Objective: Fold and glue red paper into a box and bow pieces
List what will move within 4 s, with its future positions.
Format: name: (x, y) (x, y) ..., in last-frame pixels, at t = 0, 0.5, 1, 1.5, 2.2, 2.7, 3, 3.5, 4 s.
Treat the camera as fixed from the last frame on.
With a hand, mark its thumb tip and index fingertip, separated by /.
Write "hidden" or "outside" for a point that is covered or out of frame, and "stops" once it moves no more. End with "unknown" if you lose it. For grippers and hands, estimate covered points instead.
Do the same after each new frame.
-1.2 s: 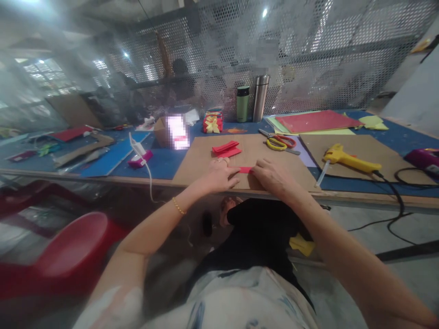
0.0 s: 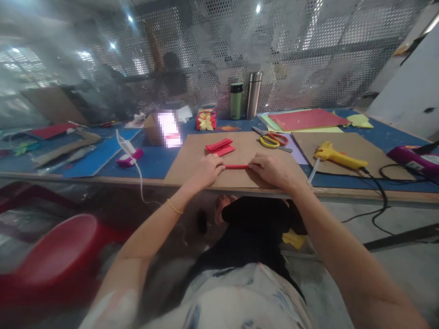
left hand: (224, 166)/(223, 170) (224, 164)/(221, 168) (225, 164)/(222, 166) (225, 164)/(222, 165) (225, 164)/(224, 165) (227, 167)/(229, 171) (227, 169)/(233, 169) (230, 169)/(240, 167) (233, 169)/(236, 170)
right hand: (249, 165)/(250, 172) (250, 163)/(249, 167) (250, 163)/(250, 167) (250, 163)/(249, 167) (257, 164)/(255, 165) (256, 162)/(252, 165) (251, 165)/(248, 171) (252, 172)/(245, 172) (242, 170)/(243, 175)

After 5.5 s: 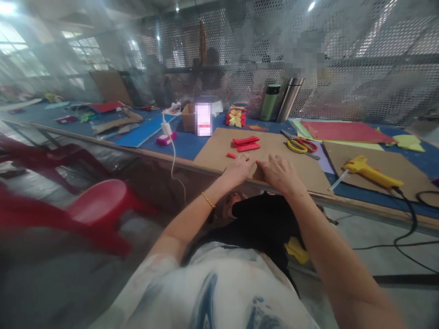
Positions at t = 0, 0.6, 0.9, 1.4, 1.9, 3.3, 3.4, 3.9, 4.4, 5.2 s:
left hand: (244, 167)/(253, 166) (233, 162)/(238, 161) (224, 163)/(230, 157) (235, 161)/(238, 161) (237, 155)/(236, 157) (246, 158)/(242, 163) (243, 158)/(241, 163) (233, 156)/(232, 161) (240, 159)/(238, 162) (250, 160)/(249, 164)
right hand: (262, 165)/(261, 170) (264, 165)/(260, 168) (265, 166)/(260, 167) (265, 167)/(260, 168) (260, 162)/(260, 167) (256, 161)/(252, 165) stops

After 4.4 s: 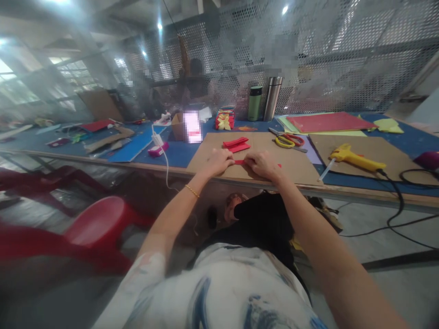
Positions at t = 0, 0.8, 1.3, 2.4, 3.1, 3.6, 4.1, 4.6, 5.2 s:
long folded red paper strip: (242, 163) (244, 160) (250, 162) (252, 160) (251, 161) stops
yellow hot glue gun: (353, 157) (353, 157) (353, 157) (353, 157) (353, 157) (353, 157) (353, 157) (353, 157) (344, 152)
left hand: (233, 161)/(231, 164) (243, 161)/(242, 165) (243, 161)/(242, 165) (251, 158)/(250, 164) (248, 159)/(247, 164) (223, 159)/(223, 166) (248, 163)/(247, 163) (243, 158)/(244, 162) (243, 159)/(246, 161)
right hand: (246, 160)/(245, 166) (247, 161)/(246, 165) (265, 160)/(268, 166) (277, 154)/(272, 157) (268, 156)/(266, 164) (267, 158)/(266, 165) (266, 157)/(265, 161) (270, 150)/(265, 155) (344, 159)/(345, 157)

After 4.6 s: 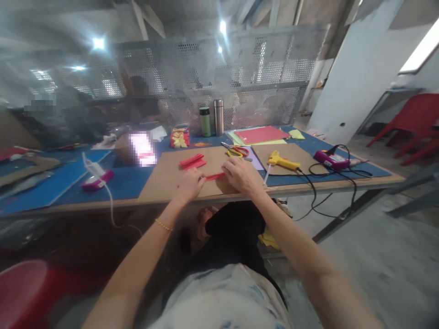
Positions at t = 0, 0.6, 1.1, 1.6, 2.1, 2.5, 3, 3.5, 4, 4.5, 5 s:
yellow hot glue gun: (281, 162) (277, 159) (276, 160) (259, 168) (247, 172) (248, 171) (250, 171) (248, 170) (248, 170) (245, 172) (233, 174)
left hand: (203, 176)/(205, 180) (203, 177)/(207, 178) (215, 176)/(216, 178) (216, 173)/(216, 178) (216, 175)/(216, 178) (216, 175)/(216, 178) (216, 175)/(217, 177) (216, 175)/(217, 178) (216, 175)/(217, 178) (210, 178)/(213, 180) (195, 183)/(195, 187)
right hand: (224, 165)/(222, 171) (279, 164)/(280, 162) (277, 166)/(283, 164) (258, 172)/(259, 182) (248, 177)/(248, 184) (249, 175)/(253, 182) (250, 175)/(254, 182) (249, 175)/(252, 181) (248, 173)/(252, 182) (244, 175)/(247, 183) (234, 178)/(238, 186)

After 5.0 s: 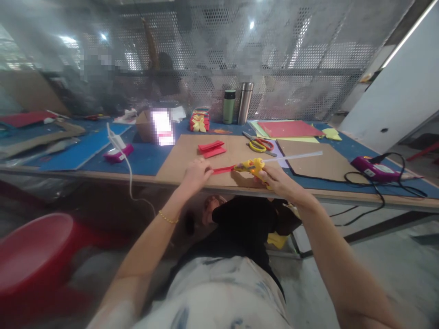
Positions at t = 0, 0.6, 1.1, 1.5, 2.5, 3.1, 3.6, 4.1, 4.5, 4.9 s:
yellow hot glue gun: (255, 167) (247, 168) (234, 169) (229, 170) (224, 171) (229, 172) (257, 161) (290, 161) (307, 161) (310, 162)
left hand: (211, 170)/(210, 174) (210, 171)/(211, 174) (202, 172)/(203, 177) (198, 174)/(200, 178) (197, 173)/(201, 178) (196, 175)/(204, 176) (200, 176)/(202, 179) (198, 175)/(204, 178) (198, 177)/(205, 179) (203, 177)/(206, 178)
right hand: (256, 171)/(257, 181) (248, 171)/(250, 181) (234, 172)/(236, 181) (232, 173)/(233, 181) (225, 175)/(225, 183) (230, 175)/(230, 183) (257, 165)/(255, 176) unknown

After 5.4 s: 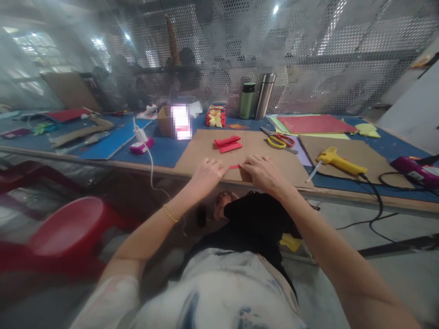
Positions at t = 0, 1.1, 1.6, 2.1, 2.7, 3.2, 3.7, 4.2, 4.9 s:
long folded red paper strip: (237, 166) (247, 163) (247, 163) (247, 163) (248, 162) (244, 162) (246, 162) (242, 161) (249, 161)
yellow hot glue gun: (336, 160) (336, 160) (336, 160) (336, 160) (336, 160) (331, 155) (330, 157) (325, 154) (315, 149)
left hand: (221, 171)/(225, 170) (242, 166)/(246, 166) (244, 164)/(246, 166) (254, 162)/(257, 162) (252, 162)/(260, 160) (255, 165)/(256, 167) (228, 161)/(235, 162) (224, 168)/(232, 166) (227, 166)/(235, 165)
right hand: (246, 171)/(241, 172) (273, 158)/(262, 153) (271, 165)/(265, 168) (275, 160)/(265, 157) (274, 160)/(265, 159) (334, 154)/(334, 148) (329, 164)/(335, 159) unknown

